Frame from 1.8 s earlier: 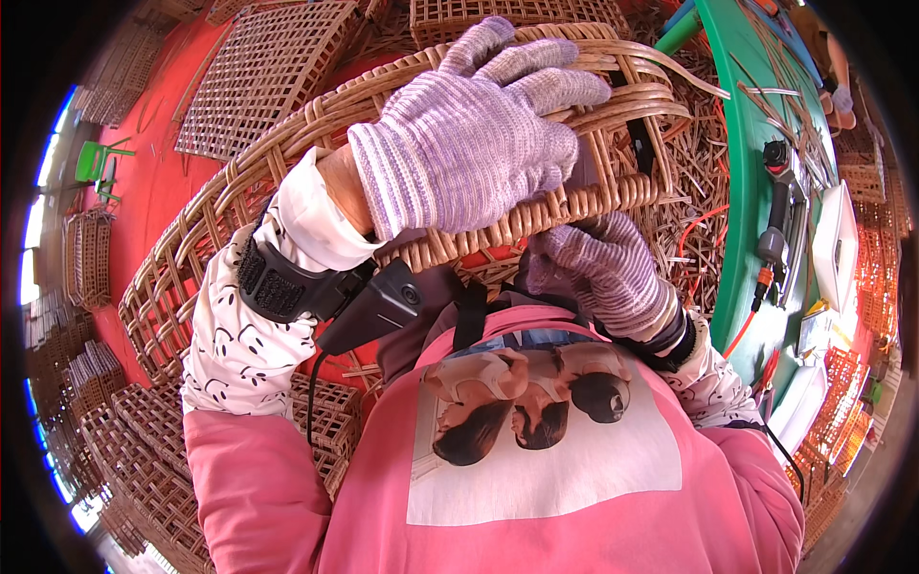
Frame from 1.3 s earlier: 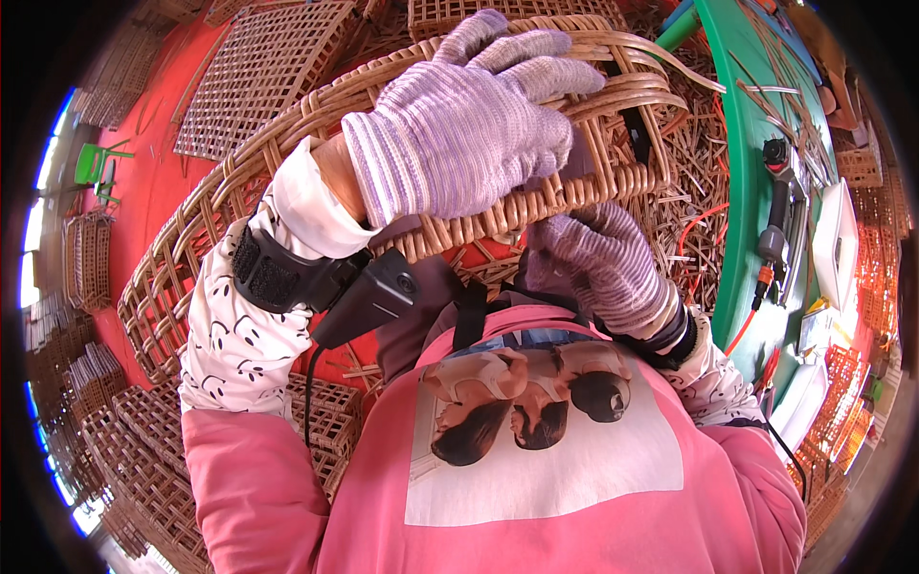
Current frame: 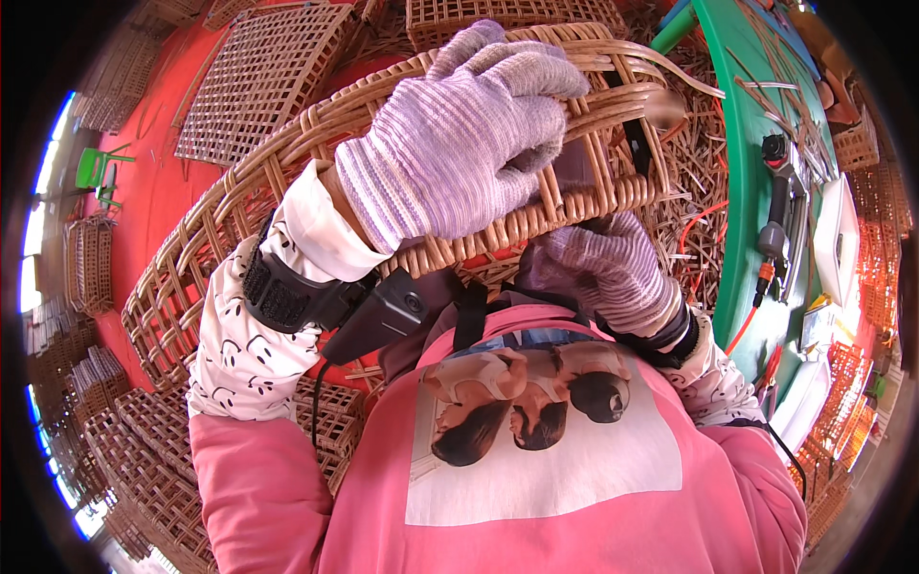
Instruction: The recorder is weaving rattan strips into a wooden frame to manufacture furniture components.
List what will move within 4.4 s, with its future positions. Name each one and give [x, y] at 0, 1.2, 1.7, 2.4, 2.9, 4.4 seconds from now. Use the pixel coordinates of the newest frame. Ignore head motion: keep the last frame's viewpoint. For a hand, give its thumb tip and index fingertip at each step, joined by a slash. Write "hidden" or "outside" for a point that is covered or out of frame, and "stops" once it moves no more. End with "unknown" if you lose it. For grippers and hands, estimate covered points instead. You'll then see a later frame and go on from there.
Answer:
woven rattan furniture frame: [359, 143] [362, 144] [361, 140] [358, 137] [367, 127] [338, 155]
left hand: [527, 157]/[526, 148] [520, 160]/[523, 152] [522, 166]/[570, 143] [537, 161]/[551, 151] [523, 146]/[568, 95] [473, 233]/[435, 169]
right hand: [554, 229]/[541, 219] [674, 152]/[625, 134] [672, 150]/[624, 132] [672, 144]/[625, 127] [667, 145]/[626, 132] [617, 149]/[649, 167]

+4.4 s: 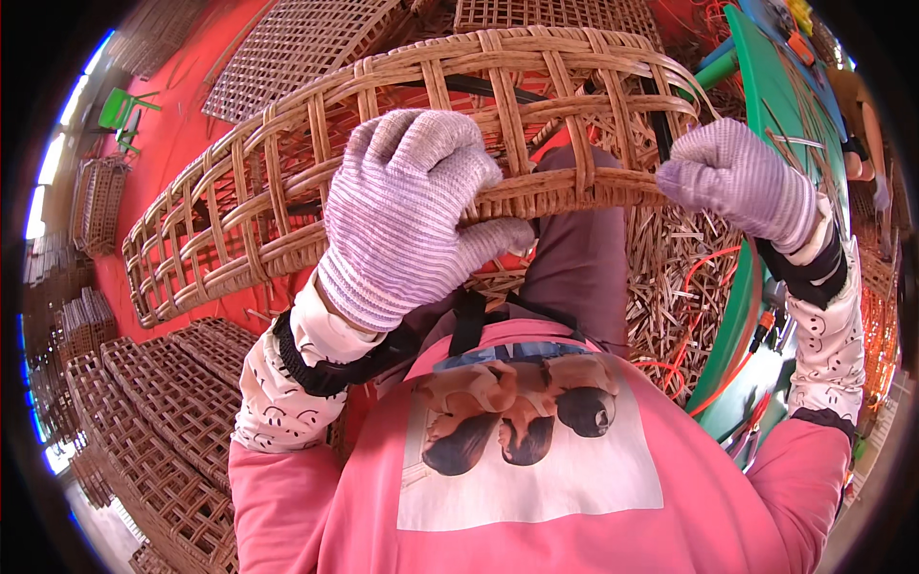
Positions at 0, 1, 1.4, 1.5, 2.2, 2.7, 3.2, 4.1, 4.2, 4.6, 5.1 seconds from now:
woven rattan furniture frame: [388, 136] [406, 109] [419, 98] [410, 104] [376, 99] [373, 116] [360, 138] [262, 160] [246, 152] [247, 136] [256, 114]
long flat rattan strip: [596, 181] [623, 147] [549, 197] [537, 220] [692, 161] [629, 175] [615, 169] [488, 158] [486, 147] [509, 95] [559, 95]
left hand: [505, 237]/[483, 169] [538, 195]/[529, 141] [541, 245]/[521, 206] [544, 255]/[529, 207] [538, 186]/[547, 125] [480, 217]/[470, 151] [471, 226]/[476, 129] [414, 203]/[374, 174] [421, 197]/[381, 159] [444, 155]/[404, 109] [444, 140]/[409, 100]
right hand: [653, 182]/[678, 203] [678, 201]/[701, 147] [598, 225]/[603, 175] [556, 215]/[560, 172] [847, 225]/[837, 190] [747, 191]/[722, 163] [721, 186]/[716, 124] [579, 153]/[575, 117] [578, 145]/[579, 108] [591, 95]/[592, 70] [617, 77]/[614, 58]

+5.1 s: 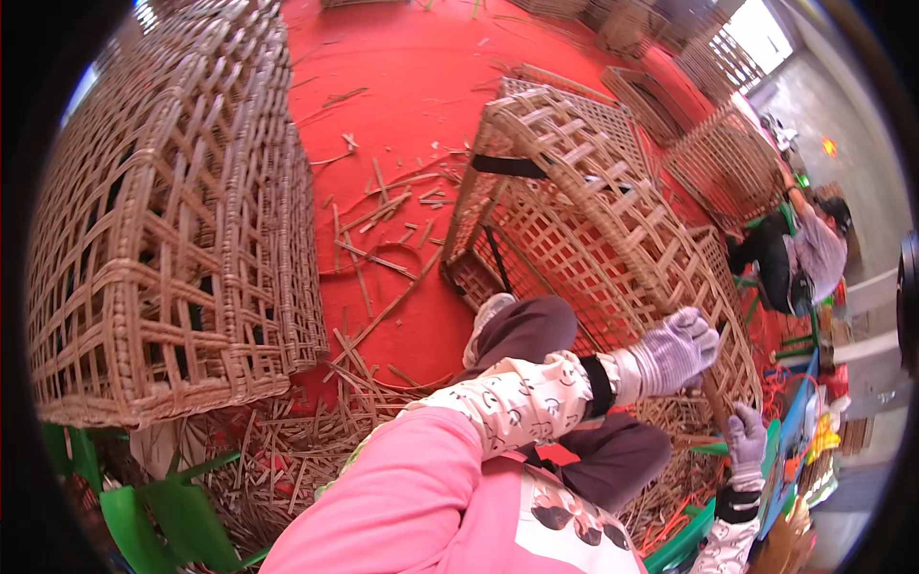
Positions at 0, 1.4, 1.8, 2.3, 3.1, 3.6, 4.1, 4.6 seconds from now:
woven rattan furniture frame: [632, 215] [740, 361] [738, 357] [751, 369] [691, 324] [693, 325] [696, 328] [704, 337]
long flat rattan strip: [721, 409] [728, 436] [731, 443] [804, 410] [801, 303] [796, 323] [768, 308] [736, 452]
left hand: [690, 382]/[707, 356] [714, 395]/[737, 370] [714, 415]/[731, 402] [746, 415]/[764, 397] [764, 390]/[761, 387] [767, 383]/[767, 381] [743, 401]/[741, 402] [714, 408]/[746, 388]
right hand: [731, 419]/[735, 409] [728, 454]/[738, 444] [731, 466]/[742, 456] [817, 439]/[815, 428] [740, 425]/[749, 408] [734, 422]/[751, 399] [734, 422]/[749, 380] [738, 524]/[738, 517]

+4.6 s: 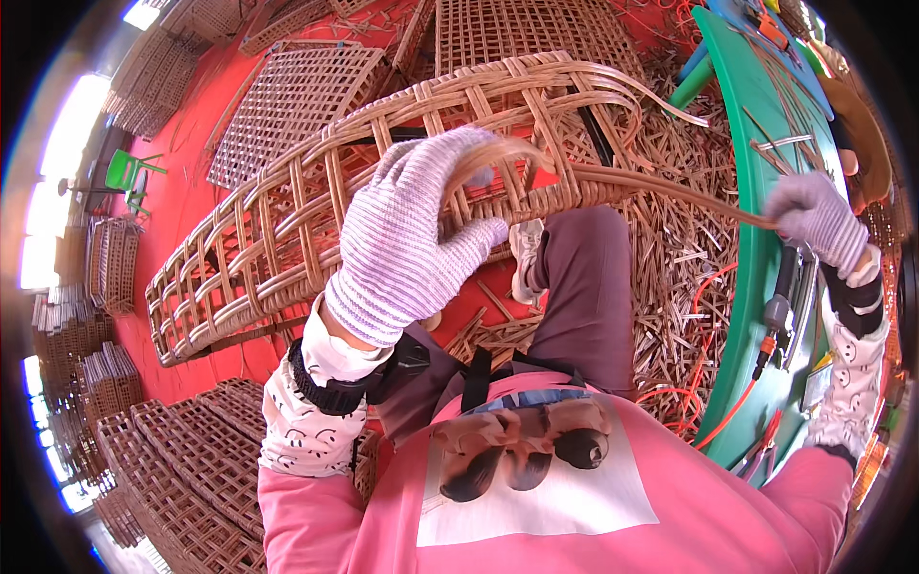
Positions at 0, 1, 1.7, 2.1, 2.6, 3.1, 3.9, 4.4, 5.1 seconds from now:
woven rattan furniture frame: [376, 184] [392, 182] [353, 204] [355, 202] [396, 185] [393, 181] [432, 156] [463, 149] [483, 152]
long flat rattan strip: [639, 181] [618, 196] [595, 245] [594, 239] [604, 229] [639, 174] [603, 231] [603, 203] [596, 189]
left hand: [481, 226]/[480, 144] [491, 254]/[490, 205] [433, 264]/[398, 234] [434, 263]/[406, 238] [425, 265]/[395, 242] [420, 268]/[388, 246] [507, 249]/[478, 193] [563, 237]/[563, 181] [570, 234]/[565, 178]
right hand: [784, 229]/[775, 218] [651, 194]/[655, 199] [648, 180]/[650, 200] [646, 183]/[651, 200] [645, 187]/[645, 205] [647, 163]/[647, 172] [628, 195]/[618, 194] [634, 202]/[606, 208] [620, 176]/[621, 168]

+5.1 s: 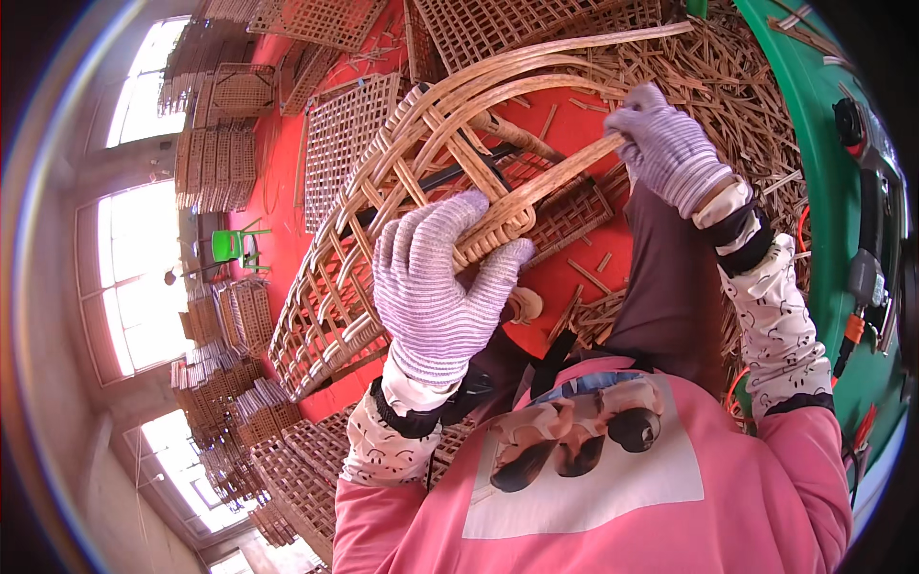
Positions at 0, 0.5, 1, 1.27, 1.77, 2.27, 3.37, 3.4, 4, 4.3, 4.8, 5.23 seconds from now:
woven rattan furniture frame: [381, 230] [375, 242] [373, 244] [368, 247] [367, 246] [365, 248] [342, 289] [344, 289] [346, 290] [333, 295] [325, 309] [313, 325]
long flat rattan strip: [560, 172] [519, 34] [485, 42] [468, 55] [435, 166] [577, 235] [553, 242] [556, 242] [569, 228] [593, 234] [634, 181] [652, 169]
left hand: [515, 248]/[472, 205] [504, 234]/[471, 203] [504, 234]/[475, 203] [505, 236]/[474, 206] [488, 232]/[465, 206] [501, 238]/[474, 209] [458, 273]/[425, 258] [461, 274]/[427, 257] [466, 273]/[428, 258] [401, 305]/[357, 291] [362, 336]/[324, 325] [356, 350]/[322, 351]
right hand: [610, 132]/[611, 121] [604, 126]/[584, 112] [578, 155]/[567, 131] [546, 170]/[535, 140] [526, 220]/[505, 183] [589, 249]/[587, 245] [563, 184]/[571, 184] [567, 183]/[576, 186] [576, 180]/[591, 176] [584, 165]/[597, 187] [629, 117]/[639, 128] [654, 108]/[660, 119]

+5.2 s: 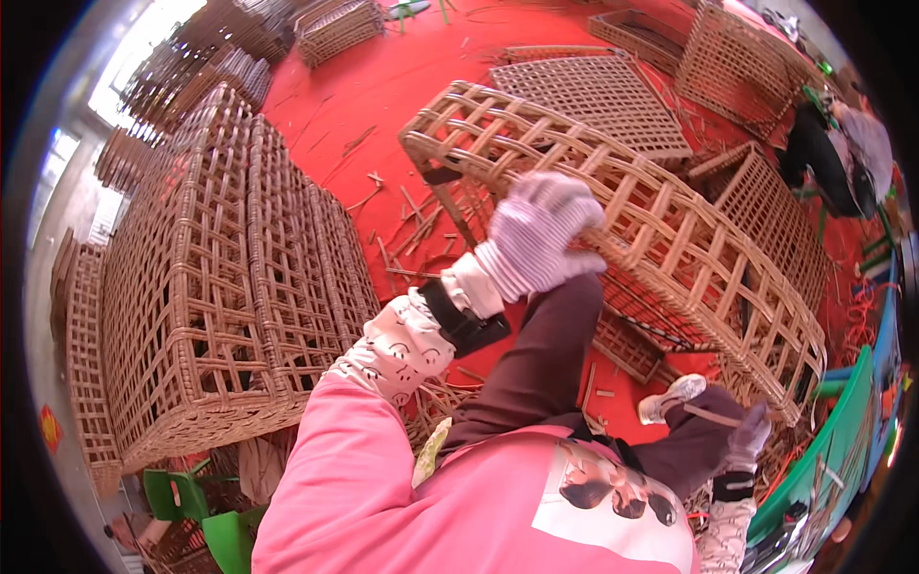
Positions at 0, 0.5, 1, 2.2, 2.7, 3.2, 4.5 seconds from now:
woven rattan furniture frame: [632, 208] [611, 196] [654, 240] [741, 300] [711, 287] [699, 268] [726, 283]
long flat rattan strip: [715, 416] [723, 416] [705, 417] [724, 413] [729, 403] [721, 381] [721, 382]
left hand: [596, 263]/[593, 219] [524, 214]/[514, 175] [459, 165]/[451, 129] [756, 404]/[773, 373] [741, 385]/[769, 326] [678, 330]/[701, 293] [733, 358]/[751, 343]
right hand: [756, 407]/[748, 411] [760, 401]/[751, 410] [744, 405]/[741, 414] [743, 410]/[743, 409] [786, 403]/[760, 405] [788, 398]/[769, 393] [771, 397]/[755, 390]

